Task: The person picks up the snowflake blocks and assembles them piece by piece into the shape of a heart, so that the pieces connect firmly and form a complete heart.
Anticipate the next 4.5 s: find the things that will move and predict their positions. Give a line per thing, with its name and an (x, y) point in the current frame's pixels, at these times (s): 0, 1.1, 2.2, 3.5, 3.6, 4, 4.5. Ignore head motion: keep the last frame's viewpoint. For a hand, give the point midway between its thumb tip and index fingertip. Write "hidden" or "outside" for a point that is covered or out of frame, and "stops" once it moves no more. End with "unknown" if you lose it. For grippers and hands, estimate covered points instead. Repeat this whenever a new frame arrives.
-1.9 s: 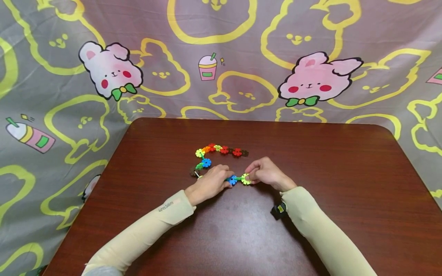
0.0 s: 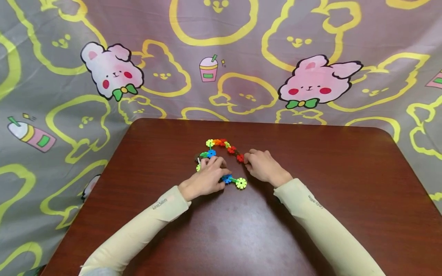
colorful snowflake block chain: (211, 154) (234, 150) (242, 151) stops
right hand: (246, 166) (249, 180) (245, 180) (241, 177) stops

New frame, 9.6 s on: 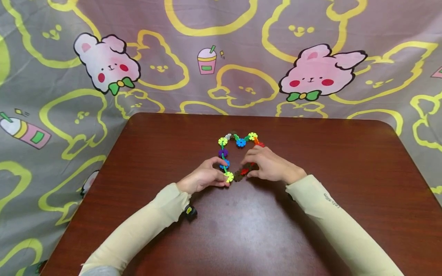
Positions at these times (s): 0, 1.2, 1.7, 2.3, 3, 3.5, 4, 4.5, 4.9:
colorful snowflake block chain: (240, 143) (241, 142) (241, 142) (241, 145) (246, 148) stops
left hand: (227, 172) (227, 175) (228, 174) (226, 170) (252, 171) (253, 173) (248, 173) stops
right hand: (243, 172) (246, 171) (258, 154) (259, 158) (262, 161) stops

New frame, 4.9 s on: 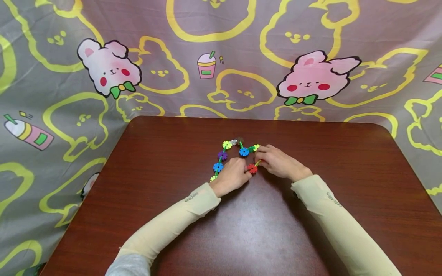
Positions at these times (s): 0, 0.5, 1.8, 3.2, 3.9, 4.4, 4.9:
left hand: (245, 175) (247, 175) (217, 175) (223, 180) (227, 185) stops
right hand: (258, 165) (258, 165) (244, 177) (239, 182) (239, 180) (240, 179) (242, 176)

